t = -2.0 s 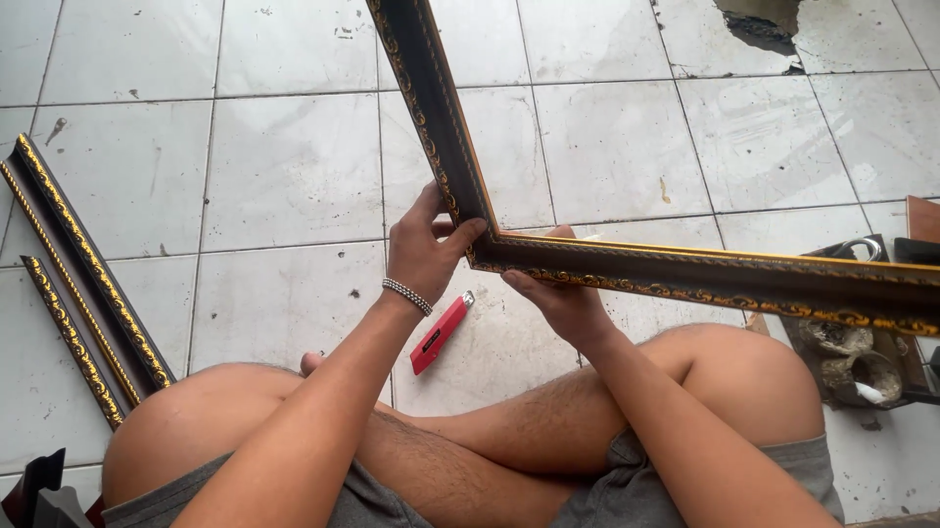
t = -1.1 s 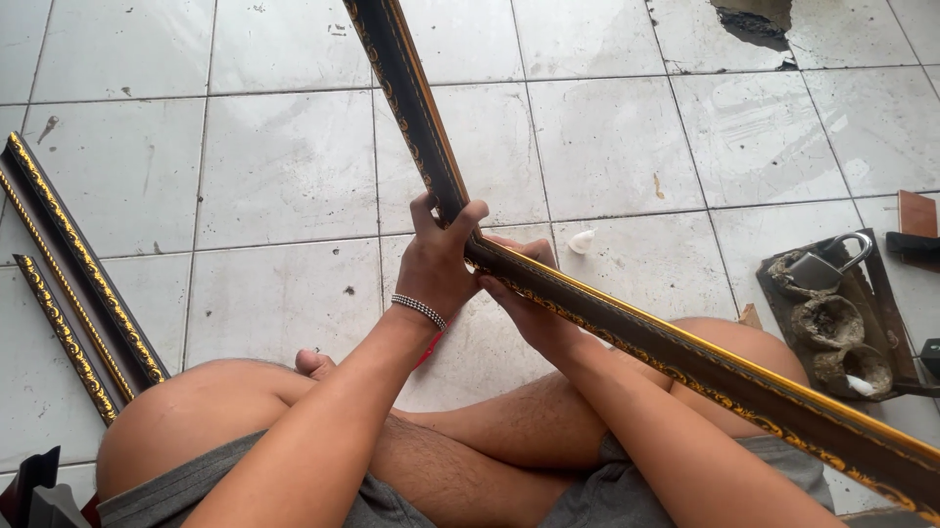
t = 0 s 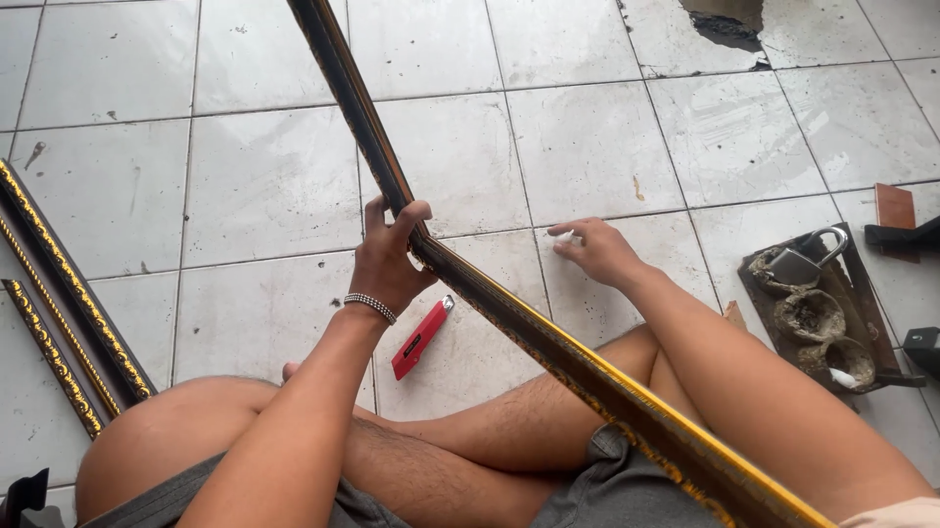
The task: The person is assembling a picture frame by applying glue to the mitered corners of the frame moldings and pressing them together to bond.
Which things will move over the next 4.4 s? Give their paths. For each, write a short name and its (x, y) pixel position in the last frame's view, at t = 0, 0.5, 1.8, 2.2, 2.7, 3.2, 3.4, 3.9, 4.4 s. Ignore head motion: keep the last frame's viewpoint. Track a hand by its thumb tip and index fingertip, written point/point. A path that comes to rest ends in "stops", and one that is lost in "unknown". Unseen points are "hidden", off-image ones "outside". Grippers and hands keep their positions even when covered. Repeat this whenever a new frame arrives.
L-shaped joined black and gold frame half: (421, 245) (430, 255) (436, 259) stops
small white glue bottle: (574, 239) (499, 245) (479, 253) stops
left hand: (435, 265)/(428, 213) (442, 276)/(441, 227) (440, 265)/(449, 233) stops
right hand: (558, 247)/(555, 230) (494, 255)/(487, 241) (472, 268)/(472, 256) (472, 271)/(473, 261) stops

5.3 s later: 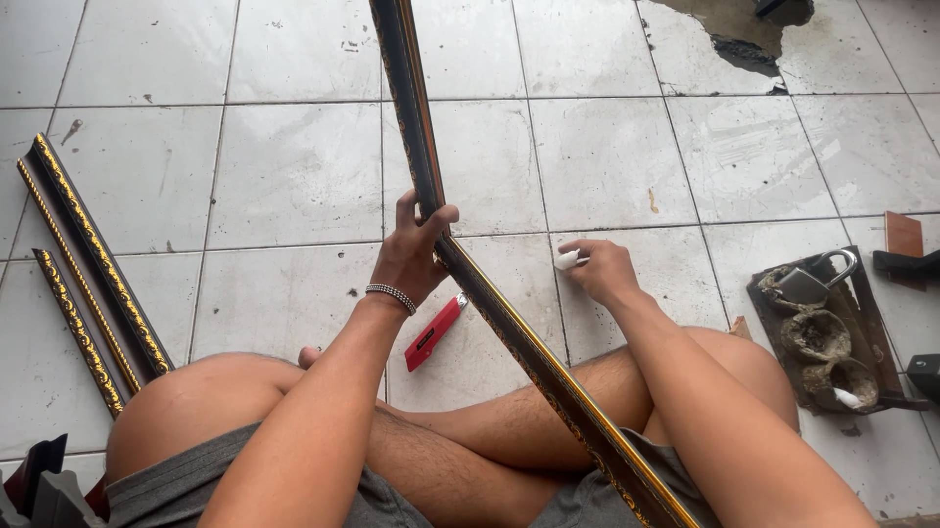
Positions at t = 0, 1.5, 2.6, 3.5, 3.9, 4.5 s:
L-shaped joined black and gold frame half: (442, 245) (502, 260) (509, 261) (500, 261) (541, 219) (564, 226)
small white glue bottle: (568, 260) hidden hidden (587, 239) stops
left hand: (449, 253)/(455, 217) (465, 214)/(443, 205) (473, 229)/(447, 208) (474, 224)/(447, 200) (488, 220)/(455, 172) (524, 269)/(539, 216)
right hand: (574, 276)/(562, 252) (566, 206)/(550, 219) (565, 205)/(553, 202) (565, 218)/(550, 202) (613, 198)/(609, 181) (615, 200)/(618, 193)

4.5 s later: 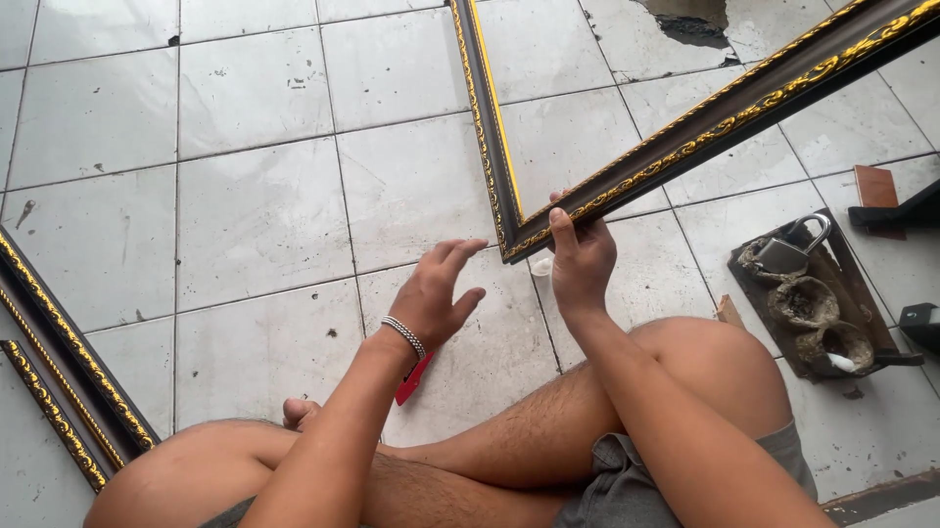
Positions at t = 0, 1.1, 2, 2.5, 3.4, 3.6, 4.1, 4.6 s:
L-shaped joined black and gold frame half: (513, 243) (447, 268) (438, 270) stops
small white glue bottle: (542, 265) (542, 265) (467, 270) (459, 278) stops
left hand: (479, 292)/(485, 237) (408, 265)/(385, 263) (393, 263)/(379, 280) stops
right hand: (558, 211)/(562, 201) (567, 252)/(555, 210) (458, 287)/(467, 284) (447, 293)/(457, 284) (444, 290)/(459, 291) (443, 289)/(460, 292) stops

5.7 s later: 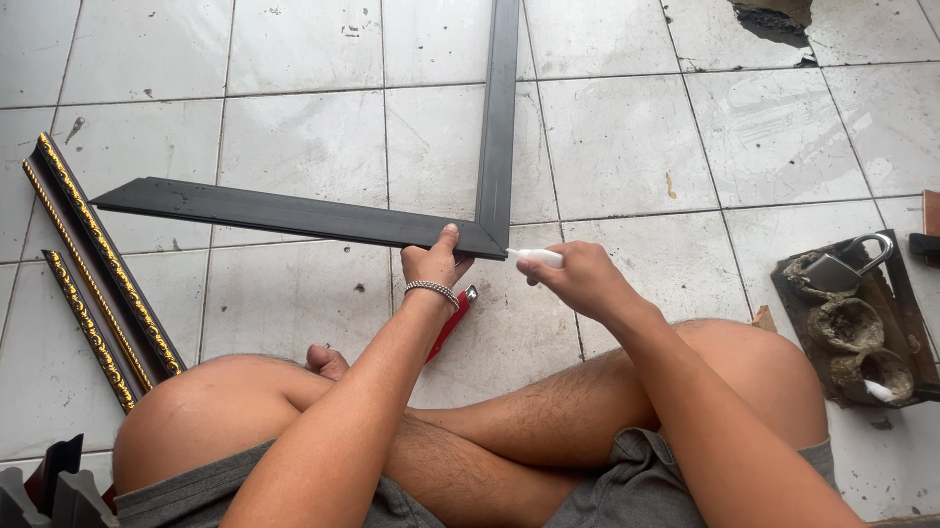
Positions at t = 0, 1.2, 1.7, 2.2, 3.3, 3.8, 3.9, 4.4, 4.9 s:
L-shaped joined black and gold frame half: (491, 239) (500, 239) (499, 236) (489, 233) (538, 224) (515, 243) (503, 251) (493, 248) (496, 235)
small white glue bottle: (540, 258) hidden (583, 260) stops
left hand: (450, 225)/(428, 243) (455, 223)/(440, 244) (456, 220)/(435, 239) (448, 217)/(422, 230) (559, 224)/(544, 174) (464, 199)/(456, 212) (457, 199)/(462, 210) (442, 206)/(444, 222) (466, 210)/(442, 215)
right hand: (527, 265)/(533, 280) (537, 241)/(536, 271) (527, 263)/(514, 223) (529, 259)/(522, 225) (530, 239)/(544, 212) (577, 213)/(568, 222) (561, 215)/(548, 222) (535, 208)/(518, 220) (549, 190)/(535, 198)

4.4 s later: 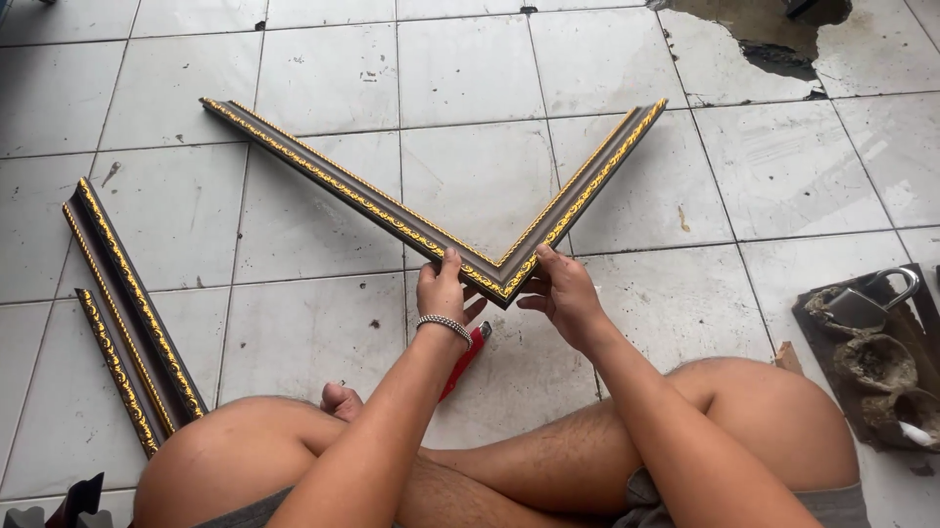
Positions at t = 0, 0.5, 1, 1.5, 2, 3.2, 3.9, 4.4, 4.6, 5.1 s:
long black and gold molding: (131, 301) (131, 301) (131, 301) (131, 301) (200, 310) (284, 60) (373, 254) (342, 235) (327, 228) (311, 264)
short black and gold molding: (117, 371) (117, 371) (117, 371) (117, 371) (117, 371) (117, 371) (117, 371) (117, 371) (183, 363) (251, 249)
left hand: (450, 247)/(453, 261) (474, 250)/(451, 253) (424, 249)/(433, 258) (88, 384)/(118, 420) (223, 395)/(165, 372) (241, 277)/(210, 248) (329, 268)/(335, 234) (237, 308)/(204, 284) (222, 381)/(157, 375) (258, 336)/(229, 301)
right hand: (542, 247)/(525, 259) (555, 232)/(542, 237) (522, 285)/(525, 269) (512, 312)/(508, 336) (556, 312)/(541, 332) (565, 320)/(553, 336) (576, 341)/(586, 294) (465, 327)/(475, 285) (456, 320)/(456, 274) (477, 333)/(471, 286)

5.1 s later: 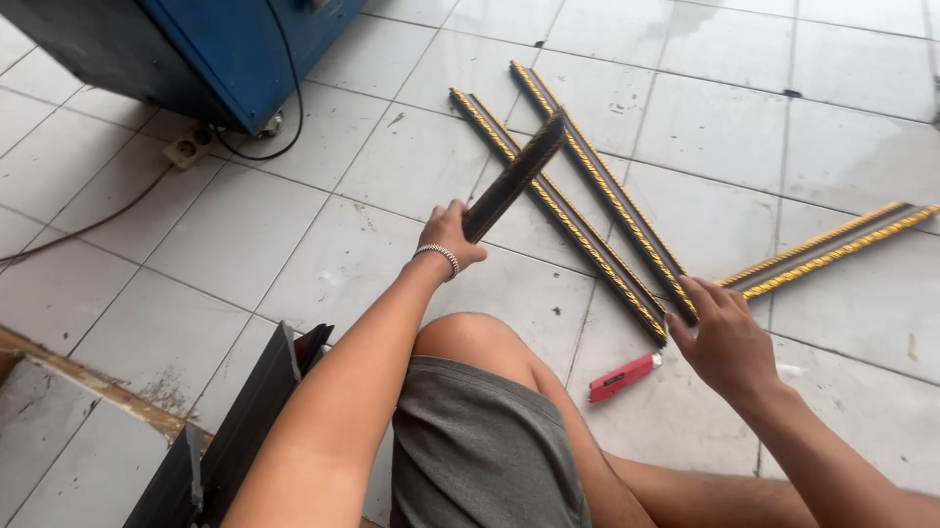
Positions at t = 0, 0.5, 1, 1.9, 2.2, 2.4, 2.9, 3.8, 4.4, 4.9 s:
L-shaped joined black and gold frame half: (702, 301) (702, 301) (702, 301) (689, 267) (677, 262) stops
long black and gold molding: (566, 217) (566, 217) (598, 184) (568, 183) (560, 192) (548, 204) (540, 220) stops
short black and gold molding: (510, 183) (667, 228) (861, 306) (824, 269) (818, 257) (784, 247) (774, 235) stops
left hand: (475, 254)/(466, 219) (656, 275)/(707, 268) (660, 299)/(696, 255) (670, 250)/(650, 221) (661, 312)/(665, 272) (655, 327)/(655, 301) (668, 342)/(666, 304) (671, 343)/(670, 306) stops
right hand: (676, 319)/(688, 277) (743, 378)/(787, 317) (779, 333)/(776, 362) (759, 306)/(771, 310) (729, 325)/(774, 313) (718, 329)/(755, 303) (722, 315)/(726, 329) (718, 309)/(716, 341) (711, 318)/(711, 354) (718, 319)/(706, 356)

